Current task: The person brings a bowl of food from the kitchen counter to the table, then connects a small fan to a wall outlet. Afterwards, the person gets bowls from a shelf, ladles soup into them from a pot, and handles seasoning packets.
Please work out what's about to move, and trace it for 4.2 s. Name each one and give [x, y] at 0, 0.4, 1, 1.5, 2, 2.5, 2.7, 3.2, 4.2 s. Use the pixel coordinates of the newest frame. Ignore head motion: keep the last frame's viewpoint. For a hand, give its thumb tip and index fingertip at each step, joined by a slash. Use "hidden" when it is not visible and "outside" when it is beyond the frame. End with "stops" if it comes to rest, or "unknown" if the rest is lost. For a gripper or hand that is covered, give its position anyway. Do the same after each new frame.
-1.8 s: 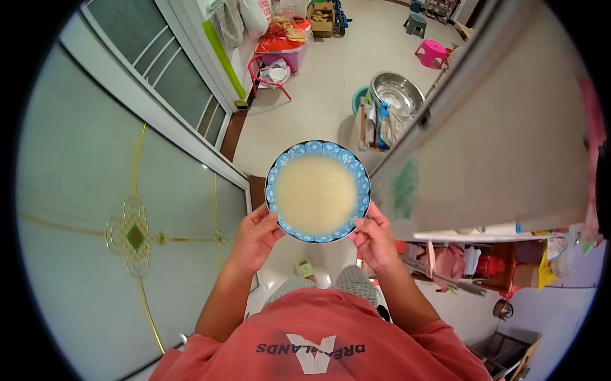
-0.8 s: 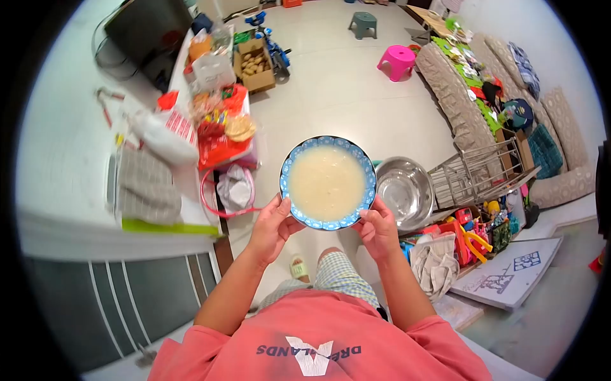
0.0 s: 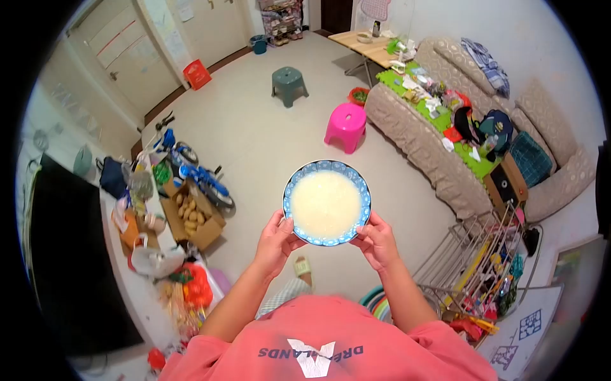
blue patterned bowl of porridge: [327, 203] [325, 47] [328, 6] [345, 4] [357, 9] [369, 23] [371, 25] [374, 28] [375, 30]
left hand: [291, 220]/[297, 213] [303, 67]/[307, 72] [317, 20]/[319, 22] [334, 18]/[336, 19] [348, 21]/[350, 23] [357, 32]/[357, 35] stops
right hand: [360, 228]/[357, 206] [343, 80]/[344, 76] [339, 28]/[342, 27] [349, 22]/[353, 23] [358, 27]/[362, 29] [366, 38]/[370, 40] [368, 40]/[372, 42] [370, 42]/[374, 45] [371, 45]/[376, 47]

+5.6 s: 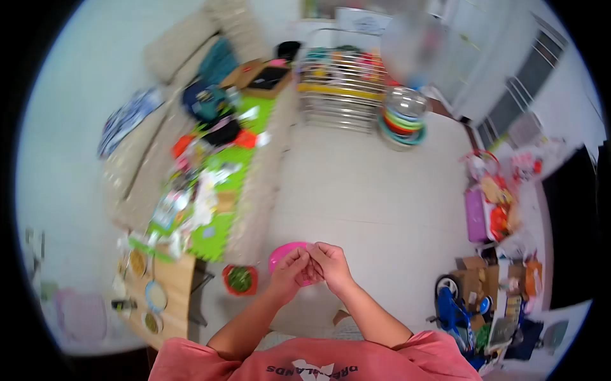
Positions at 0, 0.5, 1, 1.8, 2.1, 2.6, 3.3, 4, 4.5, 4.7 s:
left hand: [306, 253]/[308, 263] [482, 142]/[481, 150] [489, 79]/[489, 83] [462, 32]/[463, 34] [445, 23]/[447, 24] [410, 8]/[411, 9] [394, 2]/[394, 3] [384, 8]/[384, 7] [389, 9]/[389, 8] [391, 9]/[392, 8]
right hand: [312, 244]/[313, 261] [483, 144]/[480, 149] [490, 79]/[490, 83] [463, 32]/[463, 33] [446, 22]/[446, 23] [409, 6]/[409, 7] [392, 3]/[392, 4] [377, 2]/[376, 4] stops

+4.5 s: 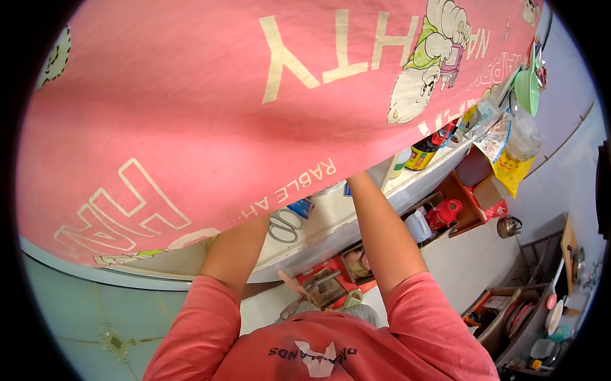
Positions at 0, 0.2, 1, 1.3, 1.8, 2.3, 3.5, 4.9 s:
white bowl with red rim: hidden hidden [362, 197] [383, 235] [507, 284] [558, 277] [584, 274] hidden
left hand: [278, 164]/[273, 150] [270, 166]/[265, 153] [297, 159]/[294, 147] [316, 169]/[315, 162] [501, 293]/[494, 284] [556, 280]/[554, 273] [584, 271]/[590, 269] unknown
right hand: [326, 130]/[329, 127] [324, 126]/[327, 124] [396, 209]/[395, 215] [415, 257]/[414, 251] [508, 304]/[508, 293] [554, 290]/[551, 289] [578, 270]/[579, 267] unknown

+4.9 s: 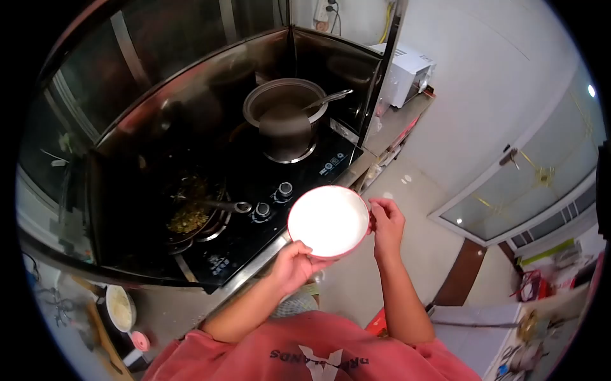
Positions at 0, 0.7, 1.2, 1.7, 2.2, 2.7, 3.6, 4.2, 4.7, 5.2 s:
white bowl with red rim: [328, 222] [305, 142] [296, 150] [302, 147] [301, 124] [284, 105] [279, 125] [280, 138] [290, 127] [290, 113]
steel ladle: [320, 102] [309, 84] [310, 79] [325, 84] [327, 50] [340, 42] [336, 59] [316, 83] [316, 68] [343, 42]
left hand: [307, 250]/[323, 233] [316, 158]/[302, 155] [304, 164]/[293, 165] [305, 163]/[294, 162] [298, 135]/[294, 139] [281, 113]/[280, 118] [285, 139]/[277, 142] [288, 154]/[281, 154] [292, 141]/[287, 143] [290, 124]/[285, 128]
right hand: [375, 203]/[370, 202] [314, 81]/[313, 84] [307, 85]/[302, 83] [332, 82]/[328, 85] [345, 43]/[338, 47] [357, 52]/[350, 50] [341, 73]/[336, 70] [313, 84]/[312, 87] [322, 67]/[319, 69] [355, 46]/[350, 48]

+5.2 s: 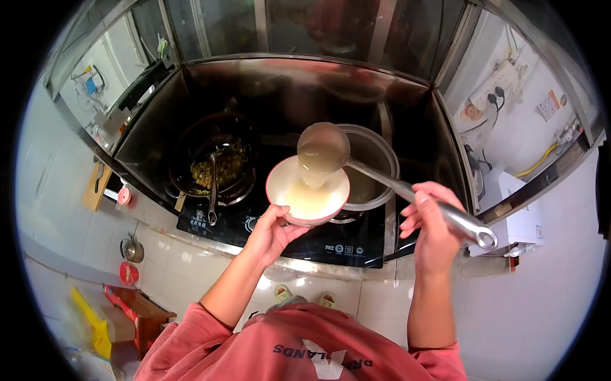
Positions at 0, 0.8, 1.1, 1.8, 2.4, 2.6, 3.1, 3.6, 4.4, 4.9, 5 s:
white bowl with red rim: [307, 191] [250, 248] [190, 279] [151, 281] [180, 269] [189, 267] [195, 262] [195, 260] [188, 249] [177, 250] [176, 248]
steel ladle: [387, 182] [298, 299] [212, 326] [160, 325] [199, 314] [207, 305] [216, 303] [210, 295] [247, 170] [247, 159] [248, 157]
left hand: [284, 206]/[295, 198] [227, 278]/[242, 260] [173, 307]/[185, 285] [137, 304]/[150, 289] [164, 295]/[176, 276] [173, 293]/[184, 274] [180, 289]/[192, 273] [180, 287]/[191, 269] [179, 279]/[188, 261] [173, 276]/[180, 263] [172, 274]/[179, 262]
right hand: [422, 193]/[417, 188] [331, 358]/[317, 354] outside/[222, 378] [177, 365]/[159, 364] [219, 358]/[198, 355] [235, 353]/[214, 351] [242, 347]/[225, 340] [234, 344]/[218, 334] [252, 176]/[255, 171] [246, 165]/[247, 160] [247, 163]/[248, 159]

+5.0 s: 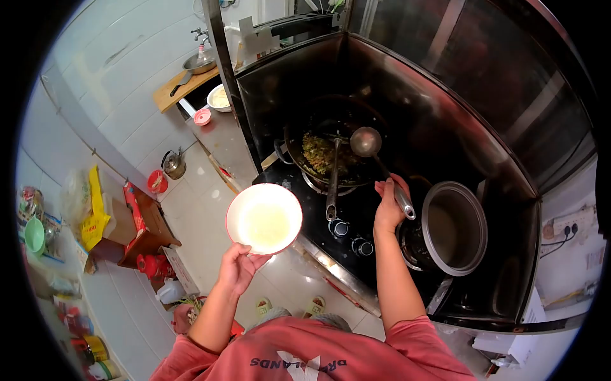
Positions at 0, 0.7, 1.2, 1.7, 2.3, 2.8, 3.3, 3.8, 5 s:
white bowl with red rim: [264, 219] [238, 188] [221, 148] [227, 139] stops
small blue seasoning packet: hidden hidden hidden hidden outside outside outside outside [142, 362]
left hand: [247, 246]/[258, 234] [222, 208]/[231, 202] [208, 159]/[213, 157] [211, 153]/[216, 157] [132, 325]/[131, 323] outside outside outside [144, 369]/[136, 363]
right hand: [390, 179]/[391, 175] [345, 220]/[354, 219] [213, 180]/[222, 174] [214, 182]/[219, 177] [127, 321]/[129, 323] outside outside outside [129, 359]/[131, 352]

